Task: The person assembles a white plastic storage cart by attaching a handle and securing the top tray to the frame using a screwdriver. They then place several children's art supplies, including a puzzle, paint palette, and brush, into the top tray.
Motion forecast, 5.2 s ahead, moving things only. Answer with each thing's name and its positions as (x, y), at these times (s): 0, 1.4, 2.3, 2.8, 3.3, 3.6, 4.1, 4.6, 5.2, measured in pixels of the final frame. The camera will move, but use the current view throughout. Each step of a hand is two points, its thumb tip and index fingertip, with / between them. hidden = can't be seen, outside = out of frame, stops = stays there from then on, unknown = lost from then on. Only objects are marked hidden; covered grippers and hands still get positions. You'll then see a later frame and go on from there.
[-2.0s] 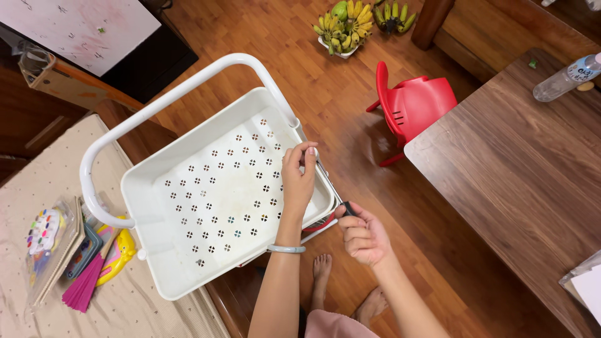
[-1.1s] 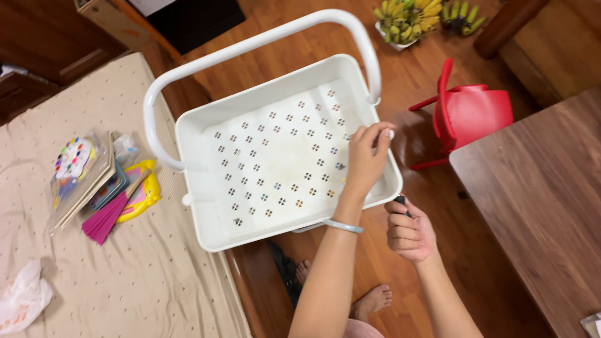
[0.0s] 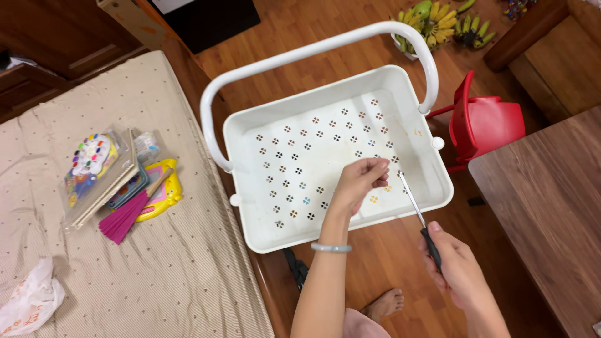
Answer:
black and orange screwdriver: (424, 229) (296, 241) (337, 205) (310, 280) (278, 256) stops
small metal screw: (387, 163) (254, 190) (337, 143) hidden hidden hidden hidden hidden hidden
left hand: (385, 164)/(388, 164) (246, 189)/(260, 185) (226, 199)/(230, 185) (243, 199)/(242, 192) (243, 200)/(244, 193) stops
right hand: (436, 225)/(422, 250) (304, 235)/(299, 263) (346, 206)/(330, 218) (314, 265)/(310, 288) (281, 257)/(284, 283) (281, 255)/(282, 279) stops

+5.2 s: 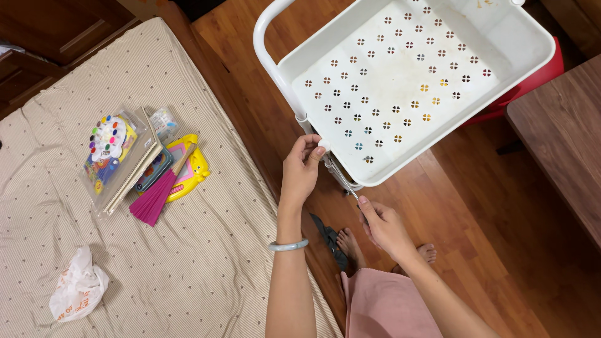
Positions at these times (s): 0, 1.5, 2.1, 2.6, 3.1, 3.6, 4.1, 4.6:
left hand: (323, 147)/(322, 140) (337, 164)/(323, 140) (332, 161)/(321, 139) (327, 153)/(322, 142) (317, 144)/(314, 150) (315, 142)/(314, 147) (318, 149)/(318, 143) (317, 151)/(318, 146)
right hand: (364, 198)/(365, 224) (356, 211)/(362, 214) (356, 210)/(357, 220) (359, 208)/(358, 217) (356, 207)/(346, 221) (357, 205)/(352, 215) (362, 208)/(353, 220) (363, 206)/(354, 221)

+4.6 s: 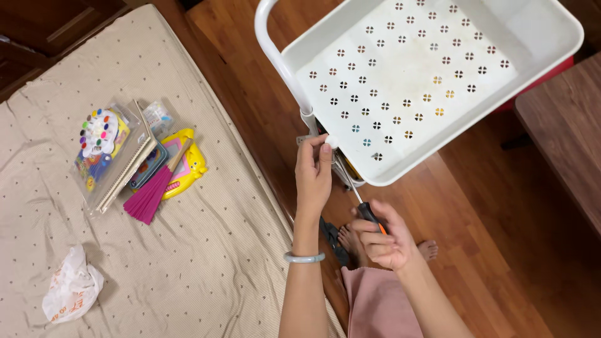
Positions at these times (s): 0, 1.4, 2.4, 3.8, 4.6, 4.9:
right hand: (373, 201)/(363, 217) (359, 214)/(354, 220) (368, 206)/(366, 210) (365, 198)/(357, 213) (358, 208)/(353, 213) (353, 206)/(356, 209)

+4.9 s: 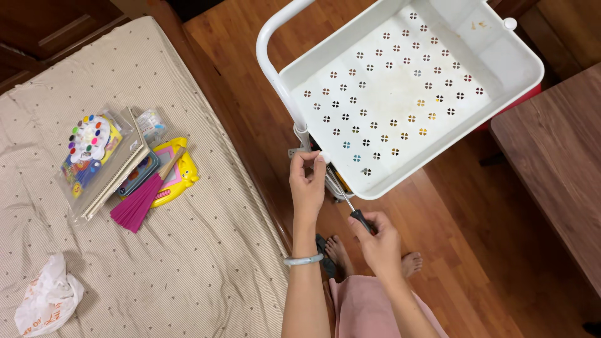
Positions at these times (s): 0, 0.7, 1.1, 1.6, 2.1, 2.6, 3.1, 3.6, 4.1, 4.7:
black and orange screwdriver: (354, 210) (356, 210) (351, 214) (352, 213) (356, 212) (355, 216) (360, 242) (452, 239) (442, 219) (439, 216)
small metal screw: (365, 171) (365, 171) (365, 171) (365, 171) (365, 171) (365, 171) (365, 171) (383, 165) (403, 158) (399, 162)
left hand: (321, 157)/(320, 157) (322, 158)/(320, 157) (323, 157)/(321, 156) (321, 157)/(321, 157) (321, 159)/(320, 158) (322, 161)/(320, 160) (326, 164)/(324, 147) (342, 164)/(344, 166) (389, 159)/(395, 153) (391, 162)/(398, 158)
right hand: (350, 220)/(353, 223) (351, 220)/(355, 222) (360, 220)/(353, 226) (363, 211)/(352, 226) (354, 216)/(359, 214) (362, 217)/(359, 218) (372, 235)/(359, 254) (466, 238)/(442, 247) (449, 225)/(439, 221) (442, 222)/(441, 215)

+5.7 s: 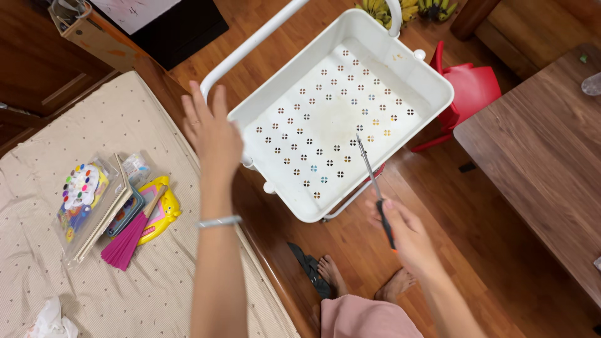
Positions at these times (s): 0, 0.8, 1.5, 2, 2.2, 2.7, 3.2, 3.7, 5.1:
white plastic storage cart: (338, 117) (325, 102) (319, 76) (356, 78) (362, 79) (370, 91) (368, 92) (338, 90) (338, 90)
black and orange screwdriver: (379, 199) (384, 134) (412, 219) (422, 197) (432, 188) (431, 169) (441, 159) stops
small metal screw: (358, 136) (389, 63) (423, 162) hidden hidden hidden hidden hidden hidden
left hand: (227, 125)/(220, 89) (239, 127)/(228, 142) (356, 128)/(350, 126) (441, 138)/(437, 94) (474, 143)/(465, 93) (478, 167)/(470, 115) (476, 164)/(479, 115) (478, 166)/(476, 115) (472, 168)/(463, 121)
right hand: (391, 203)/(374, 198) (395, 134)/(376, 148) (419, 225)/(401, 226) (419, 201)/(409, 206) (428, 190)/(416, 196) (430, 175)/(414, 180) (442, 165)/(425, 172) stops

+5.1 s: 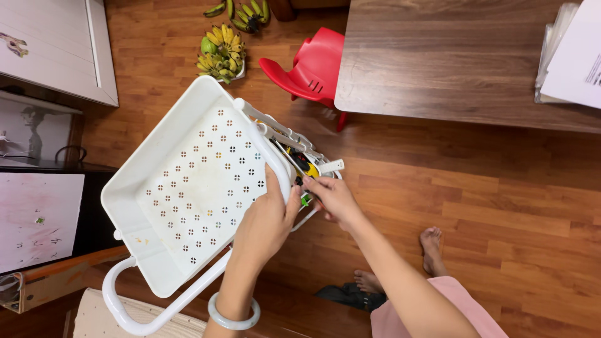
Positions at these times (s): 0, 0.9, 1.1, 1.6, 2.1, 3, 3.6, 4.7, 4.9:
right hand: (307, 179)/(305, 192) (317, 178)/(314, 192) (312, 185)/(315, 189) (309, 185)/(310, 190) (311, 174)/(311, 187) (312, 185)/(316, 185) (312, 181)/(311, 188) stops

